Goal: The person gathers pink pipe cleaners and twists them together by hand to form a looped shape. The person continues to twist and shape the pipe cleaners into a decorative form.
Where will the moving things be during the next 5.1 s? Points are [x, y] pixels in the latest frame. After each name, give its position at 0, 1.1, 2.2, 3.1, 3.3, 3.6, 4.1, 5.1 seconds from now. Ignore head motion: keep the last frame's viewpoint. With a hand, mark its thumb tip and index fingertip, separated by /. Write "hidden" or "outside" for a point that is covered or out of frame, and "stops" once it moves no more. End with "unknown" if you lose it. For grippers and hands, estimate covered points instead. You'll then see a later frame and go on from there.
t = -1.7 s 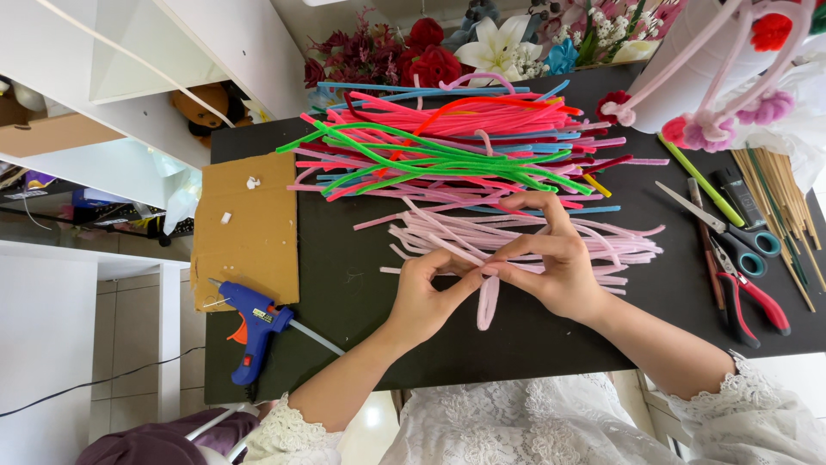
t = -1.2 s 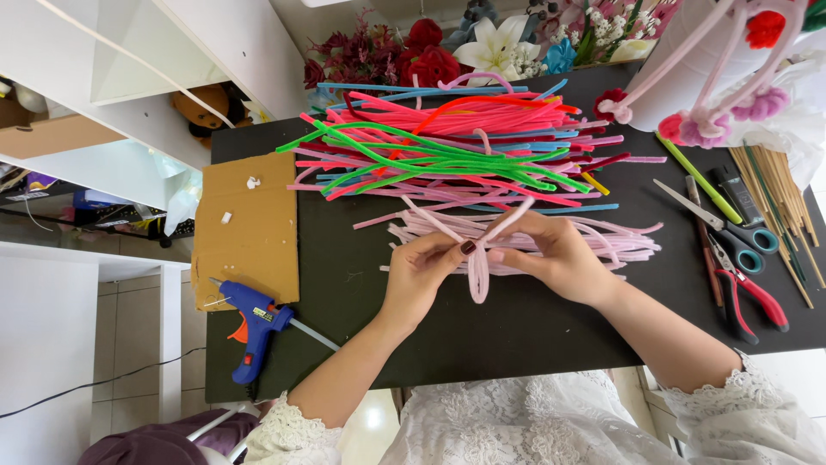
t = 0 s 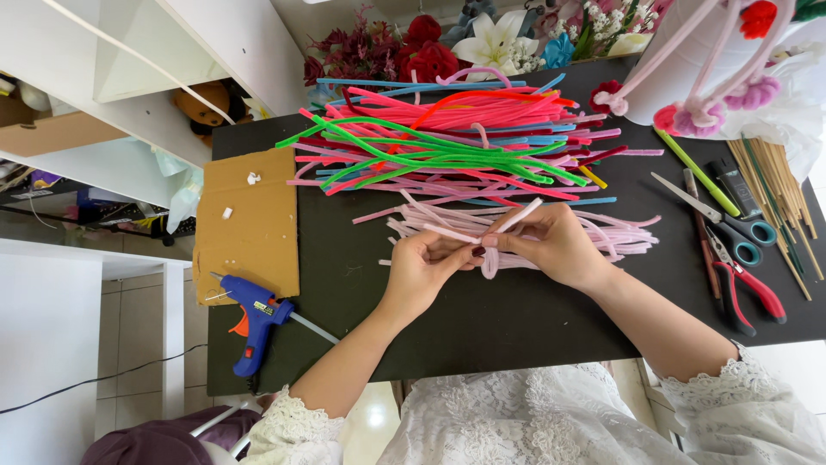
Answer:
looped pale pink pipe cleaner bunch: [489, 247] [491, 245] [476, 247] [468, 247] [463, 241] [457, 239] [467, 240] [465, 242]
left hand: [478, 251]/[479, 240] [472, 247]/[481, 240] [476, 247]/[475, 237] [471, 240]/[469, 238] [460, 235]/[458, 235] [461, 227]/[462, 234] [465, 241]/[453, 216] [467, 237]/[466, 226]
right hand: [482, 246]/[479, 235] [497, 243]/[491, 235] [490, 248]/[482, 232] [481, 254]/[478, 249] [482, 256]/[477, 254] [486, 256]/[481, 252] [491, 238]/[480, 233] [484, 239]/[477, 233]

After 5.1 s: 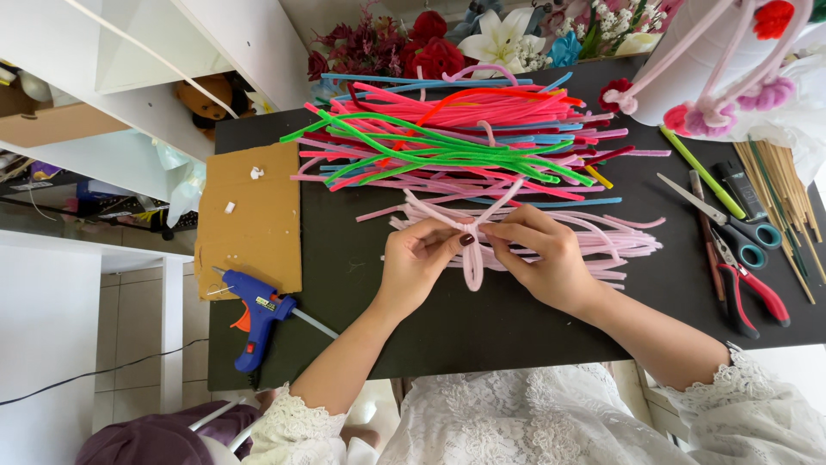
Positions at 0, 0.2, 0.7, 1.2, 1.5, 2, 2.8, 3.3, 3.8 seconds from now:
looped pale pink pipe cleaner bunch: [472, 240] [469, 236] [458, 235] [472, 241] [479, 246] [451, 228] [487, 243] [524, 199] [519, 200]
left hand: [475, 236]/[474, 224] [472, 231]/[471, 220] [459, 230]/[459, 220] [478, 237]/[477, 224] [481, 247]/[483, 232] [450, 227]/[449, 211] [478, 243]/[479, 233] [450, 224]/[454, 221] [468, 235]/[468, 212]
right hand: [491, 238]/[485, 232] [489, 241]/[478, 236] [493, 247]/[488, 241] [488, 251]/[482, 234] [486, 246]/[485, 237] [496, 243]/[502, 263] [491, 241]/[488, 229] [529, 192]/[531, 182] [530, 194]/[534, 171]

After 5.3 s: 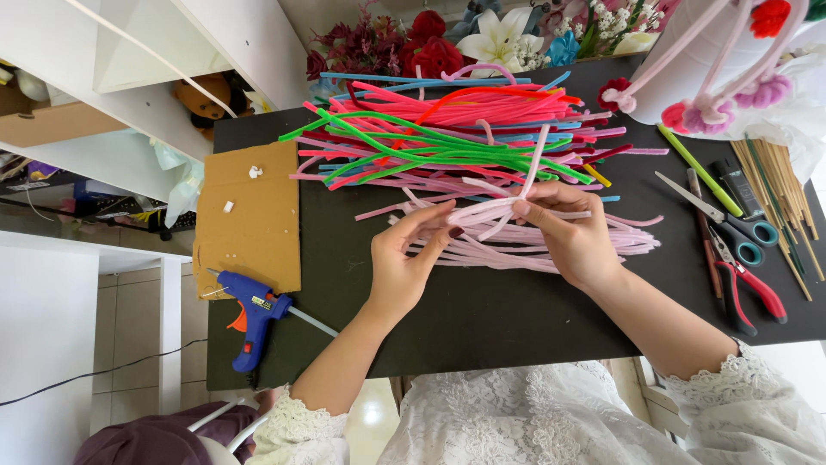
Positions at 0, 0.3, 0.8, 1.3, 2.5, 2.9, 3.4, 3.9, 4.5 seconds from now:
looped pale pink pipe cleaner bunch: [506, 207] [498, 217] [504, 209] [503, 210] [483, 249] [476, 249] [510, 209] [478, 225] [481, 227]
left hand: [454, 228]/[452, 202] [456, 225]/[461, 215] [454, 219]/[453, 217] [461, 228]/[460, 222] [482, 254]/[481, 242] [476, 249]/[475, 239] [468, 242]/[439, 198] [471, 242]/[472, 238] [482, 242]/[484, 241]
right hand: [518, 208]/[518, 196] [504, 219]/[504, 211] [509, 210]/[512, 201] [511, 210]/[513, 199] [489, 244]/[483, 236] [502, 220]/[495, 209] [518, 223]/[524, 226] [487, 244]/[487, 235] [494, 224]/[489, 217]

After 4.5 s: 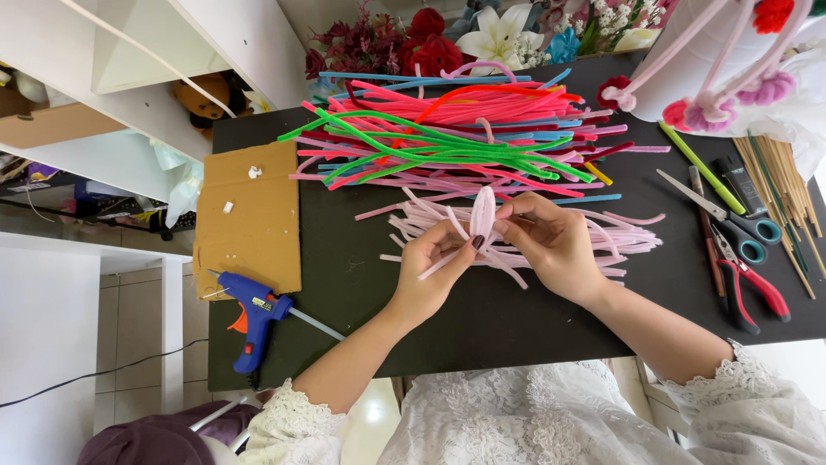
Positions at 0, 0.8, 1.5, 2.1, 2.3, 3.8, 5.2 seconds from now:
looped pale pink pipe cleaner bunch: [481, 226] [483, 231] [493, 237] [487, 242] [486, 244] [474, 235] [479, 233]
left hand: [483, 242]/[484, 240] [480, 252]/[480, 248] [484, 255]/[488, 252] [483, 254]/[487, 257] [482, 255]/[485, 263] [469, 234]/[465, 226] [483, 239]/[486, 229]
right hand: [495, 224]/[490, 216] [493, 233]/[495, 210] [495, 224]/[494, 221] [497, 237]/[490, 235] [503, 237]/[496, 246] [487, 251]/[478, 252] [496, 238]/[489, 233]

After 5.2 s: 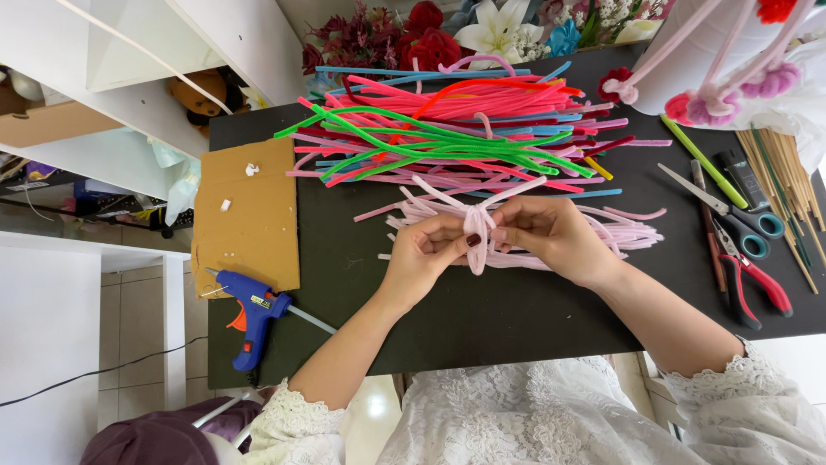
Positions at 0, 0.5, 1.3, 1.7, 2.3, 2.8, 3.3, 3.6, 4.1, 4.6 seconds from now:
looped pale pink pipe cleaner bunch: [478, 229] [476, 228] [473, 226] [478, 221] [481, 230] [469, 213] [464, 226] stops
left hand: [481, 235]/[484, 225] [484, 234]/[486, 223] [475, 231]/[472, 219] [478, 233]/[475, 220] [481, 240]/[479, 224] [476, 226]/[477, 213] [476, 222]/[471, 220] [482, 225]/[476, 222] [461, 212]/[478, 223] [476, 224]/[475, 212]
right hand: [494, 234]/[487, 229] [493, 228]/[488, 223] [487, 245]/[486, 235] [491, 227]/[488, 216] [492, 239]/[489, 226] [481, 237]/[484, 238] [478, 252]/[471, 252] [482, 248]/[476, 262] [489, 238]/[488, 258] [490, 230]/[487, 248]

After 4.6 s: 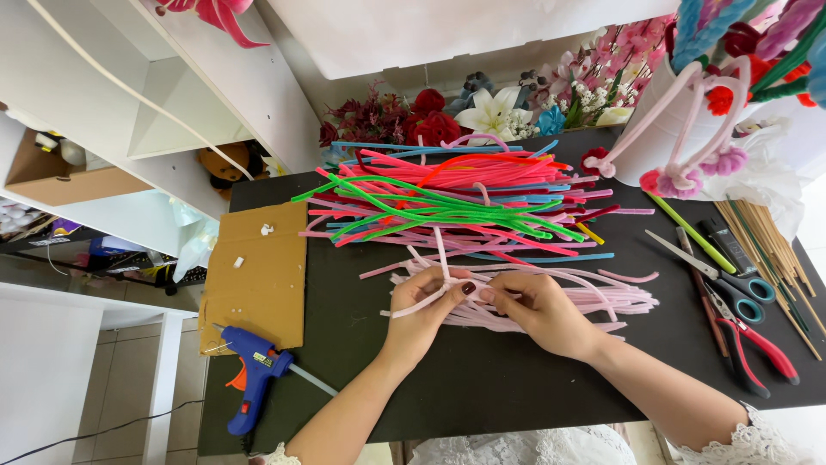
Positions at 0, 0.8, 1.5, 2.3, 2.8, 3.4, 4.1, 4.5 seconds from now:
looped pale pink pipe cleaner bunch: [465, 291] [461, 287] [467, 294] [477, 273] [482, 275] [483, 278] [489, 269] [491, 279]
left hand: [474, 286]/[472, 275] [454, 272]/[456, 279] [468, 282]/[467, 285] [476, 286]/[472, 274] [473, 288]/[472, 276] [484, 295]/[482, 279] [456, 273]/[467, 260] [467, 285]/[471, 288]
right hand: [488, 292]/[485, 309] [478, 308]/[474, 322] [478, 302]/[474, 324] [485, 301]/[481, 284] [491, 287]/[486, 277] [491, 282]/[487, 276] [500, 266]/[500, 262] [498, 277]/[497, 274]

